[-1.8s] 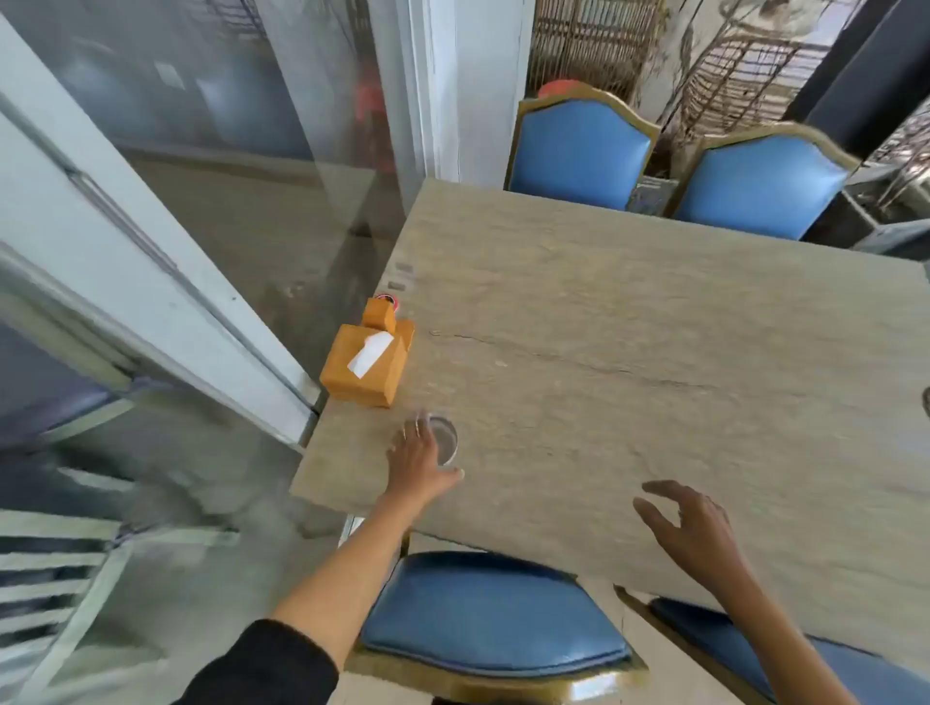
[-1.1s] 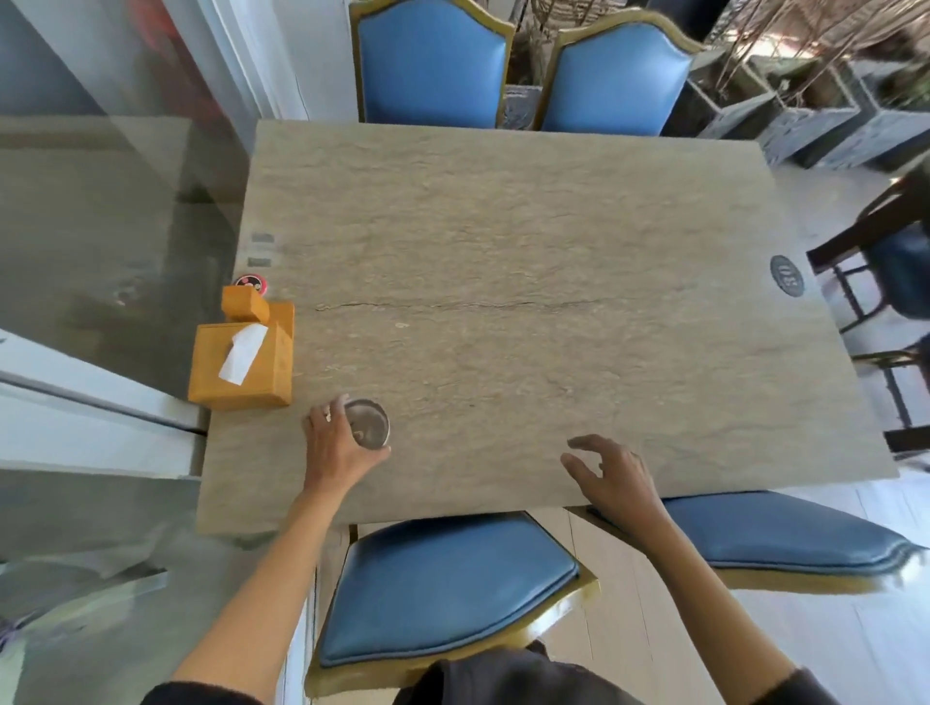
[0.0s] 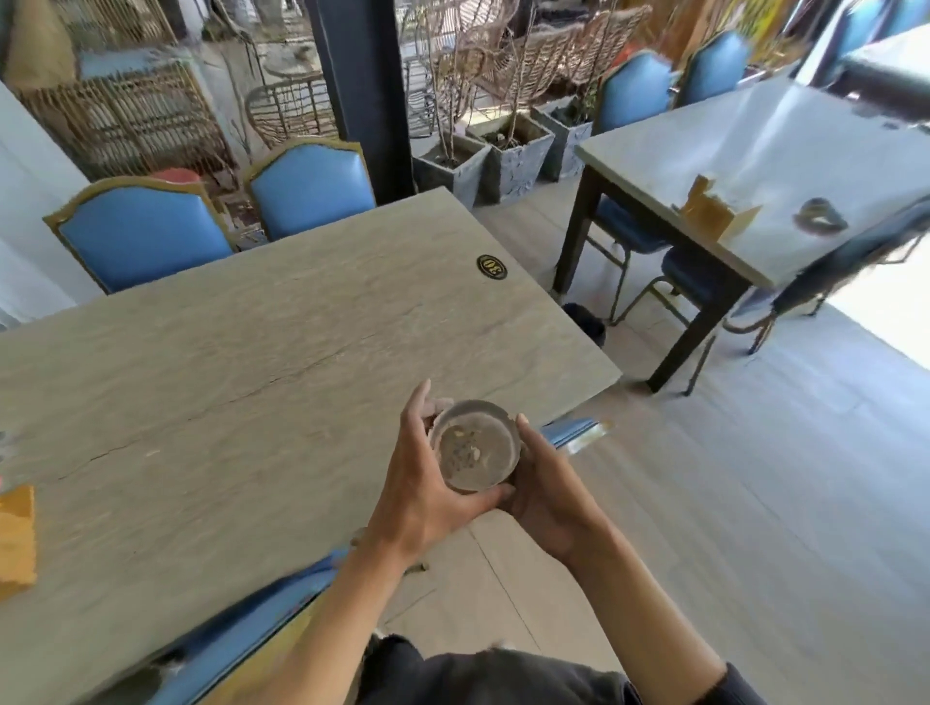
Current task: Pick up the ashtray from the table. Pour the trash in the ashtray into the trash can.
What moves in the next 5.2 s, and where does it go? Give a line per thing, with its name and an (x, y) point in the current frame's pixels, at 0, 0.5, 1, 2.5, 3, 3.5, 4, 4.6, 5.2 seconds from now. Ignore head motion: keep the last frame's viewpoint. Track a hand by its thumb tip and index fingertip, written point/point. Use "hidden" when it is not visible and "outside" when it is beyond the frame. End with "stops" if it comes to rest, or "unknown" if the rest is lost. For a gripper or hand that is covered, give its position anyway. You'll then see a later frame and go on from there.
round metal ashtray: (475, 446) (613, 404) (714, 330) (664, 224) (613, 268) (585, 311) (579, 329) stops
left hand: (511, 496)/(428, 382) (639, 443)/(588, 343) (631, 336)/(611, 303) (632, 262)/(610, 261) (583, 320)/(569, 329) (554, 347)/(546, 354) (547, 358)/(545, 364) stops
right hand: (519, 420)/(472, 433) (650, 379)/(589, 388) (739, 307)/(687, 322) (668, 204)/(646, 230) (612, 254)/(602, 272) (580, 299)/(574, 316) (570, 316)/(571, 335) (561, 316)/(566, 332) (563, 320)/(568, 332)

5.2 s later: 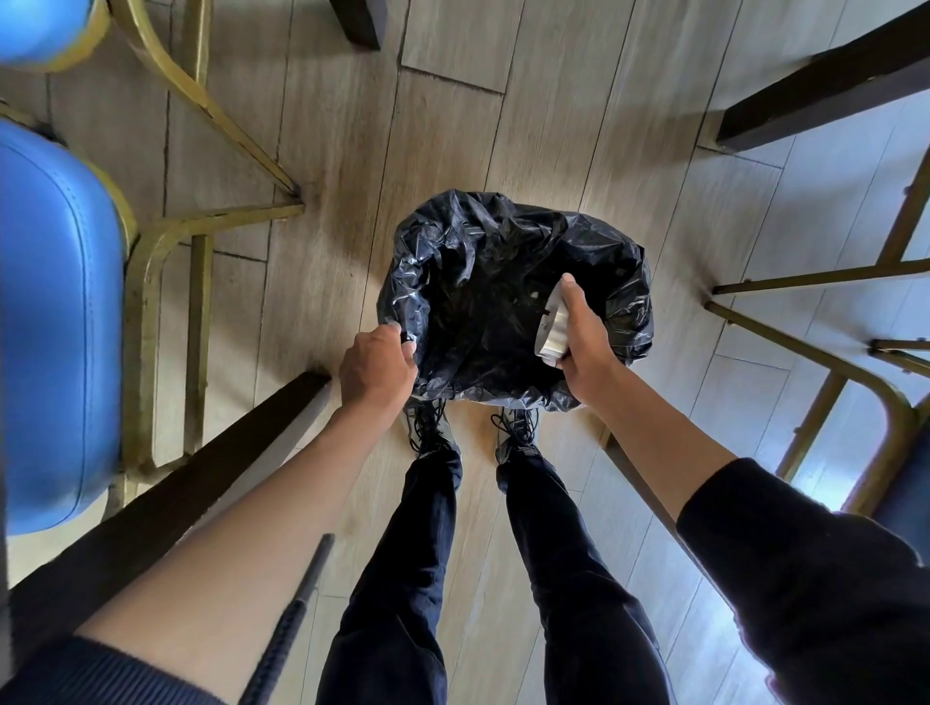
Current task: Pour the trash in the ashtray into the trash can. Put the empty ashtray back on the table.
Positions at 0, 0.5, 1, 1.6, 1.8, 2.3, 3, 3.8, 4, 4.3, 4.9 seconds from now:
round metal ashtray: (554, 324) (541, 329) (533, 329) (533, 326) (530, 345) (532, 348) (535, 337) (576, 363) (618, 384) (715, 458) hidden
left hand: (408, 338)/(394, 331) (407, 339)/(394, 332) (406, 339)/(396, 335) (408, 339)/(395, 334) (409, 341)/(396, 335) (408, 341)/(396, 334) (408, 341)/(399, 340) (420, 376)/(408, 362) (439, 412)/(435, 395) (494, 525)/(495, 487) unknown
right hand: (564, 280)/(545, 311) (544, 288)/(530, 307) (503, 317)/(548, 304) (497, 351)/(557, 301) (497, 366)/(550, 321) (500, 369)/(551, 320) (500, 362)/(556, 317) (599, 336)/(574, 343) (667, 358)/(607, 361) (828, 427)/(709, 410) unknown

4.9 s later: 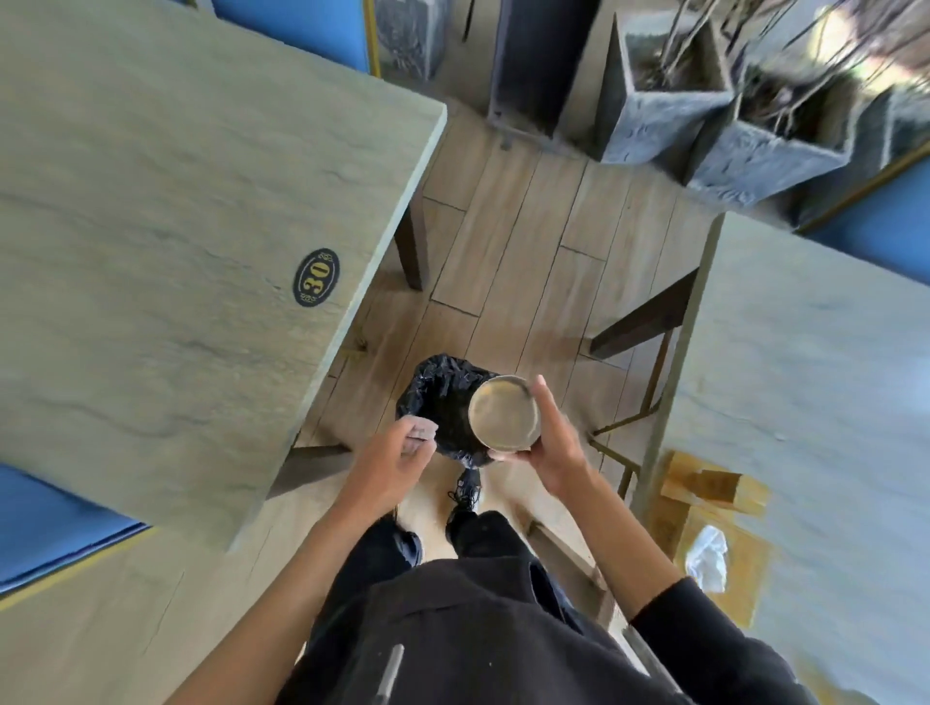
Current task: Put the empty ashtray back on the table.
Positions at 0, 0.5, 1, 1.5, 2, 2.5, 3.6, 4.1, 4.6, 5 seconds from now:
round metal ashtray: (504, 414) (314, 523) outside outside outside outside outside outside outside outside
left hand: (431, 442)/(438, 429) (323, 618)/(269, 495) outside outside outside outside outside outside outside outside
right hand: (531, 377)/(500, 392) (339, 461)/(301, 494) outside outside outside outside outside/(43, 299) (25, 276)/(70, 263) (39, 280)/(77, 264) (33, 276)/(77, 263)

